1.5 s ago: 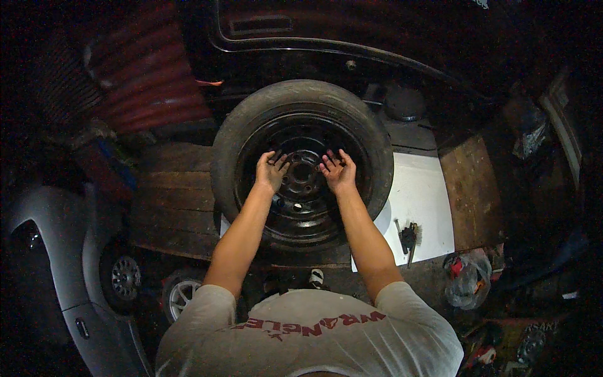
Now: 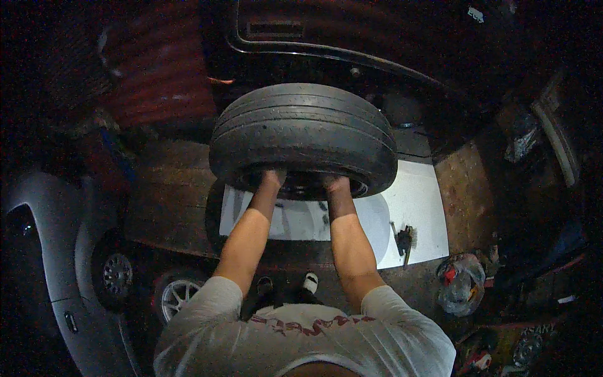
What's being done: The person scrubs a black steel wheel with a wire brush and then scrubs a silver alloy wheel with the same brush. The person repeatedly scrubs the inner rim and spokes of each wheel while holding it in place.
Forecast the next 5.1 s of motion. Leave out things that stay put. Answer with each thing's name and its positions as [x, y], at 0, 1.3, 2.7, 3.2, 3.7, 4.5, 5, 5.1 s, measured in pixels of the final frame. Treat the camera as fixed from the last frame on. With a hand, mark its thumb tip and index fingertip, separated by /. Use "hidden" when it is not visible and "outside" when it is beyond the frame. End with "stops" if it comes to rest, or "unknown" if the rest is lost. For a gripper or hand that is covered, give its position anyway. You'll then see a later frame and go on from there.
black steel wheel with tire: [302, 143] [311, 143] [314, 169] [306, 193] [306, 223] [303, 222] [300, 207] [299, 205]
left hand: [267, 142]/[277, 136] [225, 162]/[268, 150] [214, 202]/[260, 183] [213, 231]/[247, 214] [232, 251]/[252, 242] [226, 248]/[245, 240] [231, 238]/[249, 232] [233, 237]/[250, 232]
right hand: [329, 146]/[324, 137] [363, 183]/[351, 173] [399, 218]/[364, 203] [387, 237]/[353, 228] [368, 265]/[356, 252] [352, 278]/[339, 265] [351, 258]/[337, 247] [350, 257]/[336, 246]

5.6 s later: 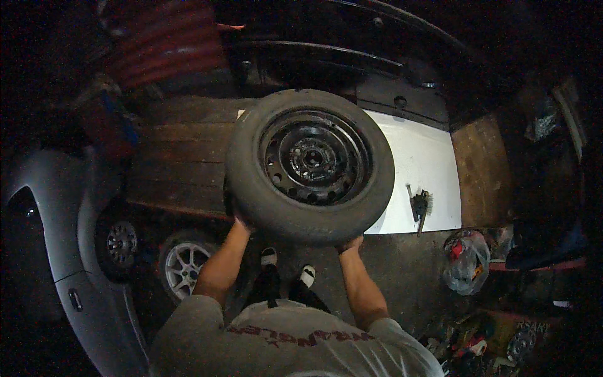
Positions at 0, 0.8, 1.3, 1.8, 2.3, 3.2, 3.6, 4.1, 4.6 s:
small black-handled wire brush: [413, 202] [413, 202] [413, 202] [413, 202] [413, 202] [413, 202] [410, 195] [402, 166] [334, 133]
left hand: [235, 193]/[254, 187] [233, 201]/[237, 197] [259, 207]/[247, 191] [277, 200]/[271, 180] [331, 192]/[332, 175] [389, 194]/[388, 180] [382, 193]/[381, 180] [330, 177]/[324, 161] [257, 149]/[245, 132]
right hand: [360, 224]/[351, 213] [369, 221]/[361, 219] [377, 211]/[379, 203] [358, 205]/[365, 189] [383, 212]/[392, 202] [400, 217]/[405, 207] [401, 208]/[406, 200] [392, 185]/[398, 172] [340, 146]/[342, 137]

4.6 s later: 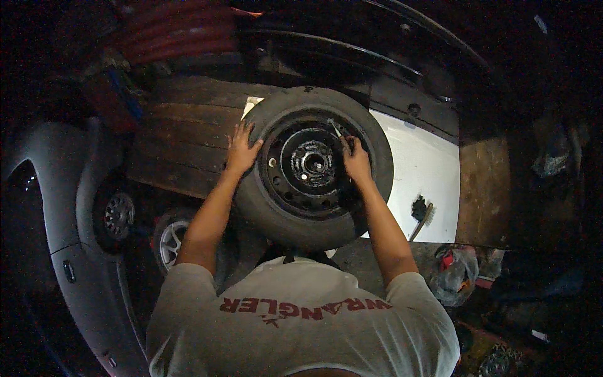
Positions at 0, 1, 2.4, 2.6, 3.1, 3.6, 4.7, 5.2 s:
small black-handled wire brush: [341, 137] [324, 125] [314, 128] [322, 125] [309, 128] [303, 127] [316, 126] [310, 129]
right hand: [346, 148]/[350, 139] [327, 134]/[331, 132] [318, 137]/[323, 132] [326, 134]/[331, 129] [314, 138]/[316, 132] [312, 136]/[313, 129] [322, 138]/[322, 132] [317, 140]/[321, 135]

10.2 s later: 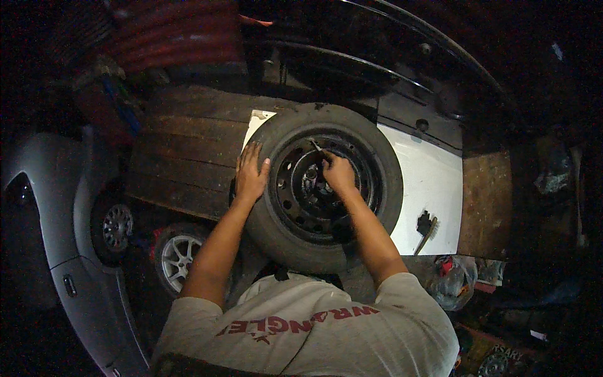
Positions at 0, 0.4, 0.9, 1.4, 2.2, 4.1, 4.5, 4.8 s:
right hand: [325, 163]/[325, 154] [322, 163]/[321, 152] [328, 157]/[327, 147] [329, 157]/[329, 148] [330, 158]/[329, 149] [331, 162]/[331, 154] [331, 157]/[332, 151] [332, 152]/[332, 145]

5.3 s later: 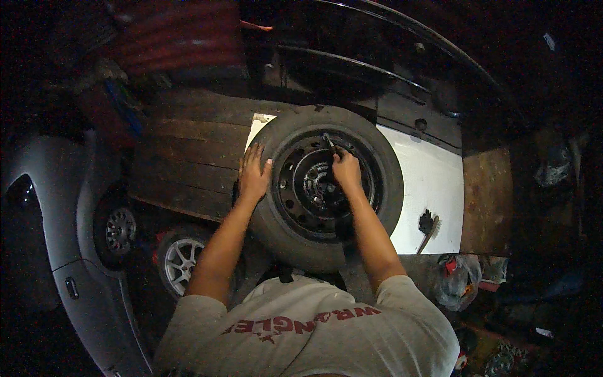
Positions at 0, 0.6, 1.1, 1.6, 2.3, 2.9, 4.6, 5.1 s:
small black-handled wire brush: [333, 147] [334, 147] [326, 150] [313, 150] [323, 154] [322, 152] [315, 156] [319, 146]
right hand: [335, 155]/[337, 148] [335, 155]/[338, 147] [329, 157]/[330, 150] [320, 160]/[318, 150] [327, 163]/[327, 156] [324, 158]/[325, 150] [319, 168]/[316, 157] [324, 161]/[322, 148]

